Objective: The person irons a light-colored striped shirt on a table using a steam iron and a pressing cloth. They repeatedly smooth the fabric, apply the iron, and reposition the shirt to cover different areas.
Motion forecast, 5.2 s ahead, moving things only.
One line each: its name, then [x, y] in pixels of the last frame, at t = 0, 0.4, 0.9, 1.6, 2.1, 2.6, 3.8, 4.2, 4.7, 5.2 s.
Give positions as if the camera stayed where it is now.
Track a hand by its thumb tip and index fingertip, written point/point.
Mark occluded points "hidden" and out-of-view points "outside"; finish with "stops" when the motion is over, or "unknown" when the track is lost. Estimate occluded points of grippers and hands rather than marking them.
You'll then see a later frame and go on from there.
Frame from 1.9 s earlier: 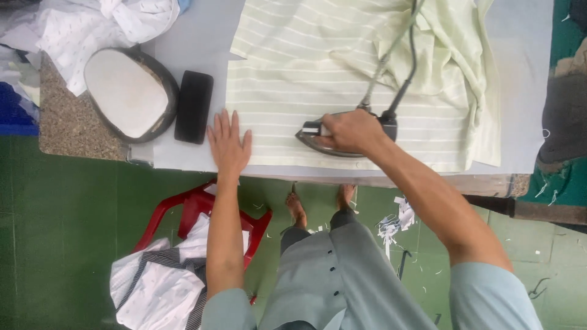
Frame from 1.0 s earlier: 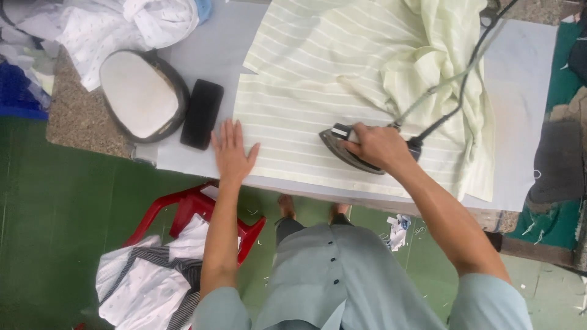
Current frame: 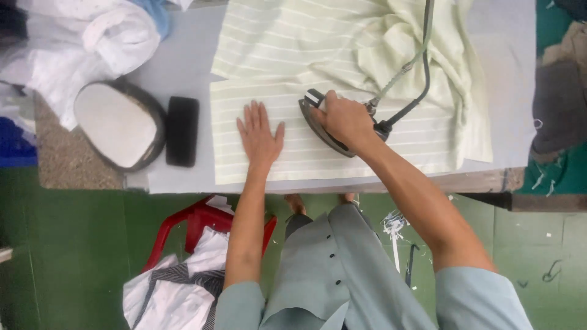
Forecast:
black steam iron: [342, 125] [419, 138] [360, 146] [382, 147] [275, 147] [365, 129] [413, 132] [413, 132] [364, 118] [354, 123]
left hand: [282, 122]/[260, 102] [277, 126]/[260, 107] [233, 163]/[208, 154] [244, 169]/[223, 161] [231, 173]/[218, 163] [276, 135]/[262, 112] [261, 107]/[255, 79] [262, 110]/[254, 82] [250, 130]/[239, 104] [249, 130]/[238, 104]
right hand: [313, 111]/[332, 110] [394, 134]/[412, 124] [337, 159]/[347, 141] [362, 155]/[368, 137] [249, 158]/[260, 141] [332, 123]/[352, 121] [394, 111]/[415, 118] [395, 112]/[418, 115] [330, 109]/[350, 105] [325, 107]/[345, 109]

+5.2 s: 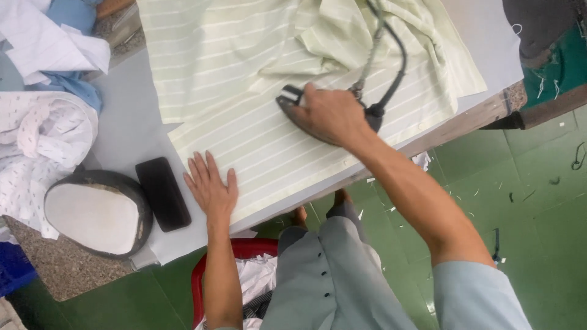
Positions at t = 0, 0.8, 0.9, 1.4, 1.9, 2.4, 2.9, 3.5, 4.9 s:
black steam iron: [330, 116] [280, 158] [263, 167] [228, 200] [313, 133] [448, 92] [458, 53] [477, 43] [439, 22]
flat black pressing block: [163, 193] [163, 193] [168, 202] [154, 276] [239, 173] [321, 122] [227, 153] [166, 202] [166, 202]
left hand: [232, 170]/[207, 151] [183, 202]/[156, 196] [186, 213]/[158, 208] [153, 292]/[151, 267] [248, 190]/[239, 172] [326, 142]/[327, 117] [243, 169]/[224, 145] [305, 99]/[302, 90] [82, 248]/[114, 243]
right hand: [292, 116]/[314, 106] [256, 196]/[259, 174] [241, 207]/[243, 185] [215, 239]/[210, 221] [277, 153]/[292, 134] [429, 66]/[458, 68] [446, 16]/[481, 10] [462, 11]/outside [364, 75]/[371, 77]

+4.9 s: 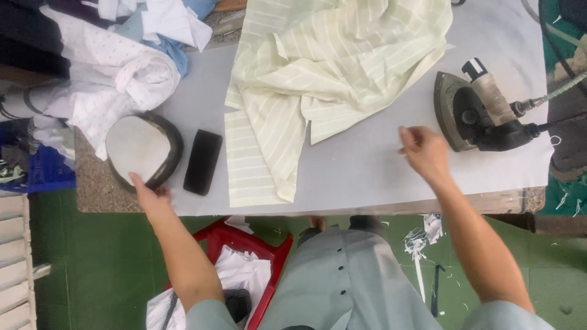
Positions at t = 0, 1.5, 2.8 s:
pale green striped shirt: [321, 78] [310, 83] [304, 101]
oval white-topped pressing pad: [144, 150] [357, 171] [357, 171]
left hand: [125, 169]/[145, 177] [294, 164]/[274, 144] [272, 195]/[270, 180]
right hand: [399, 125]/[405, 129] [394, 122]/[403, 131] [421, 134]/[423, 142]

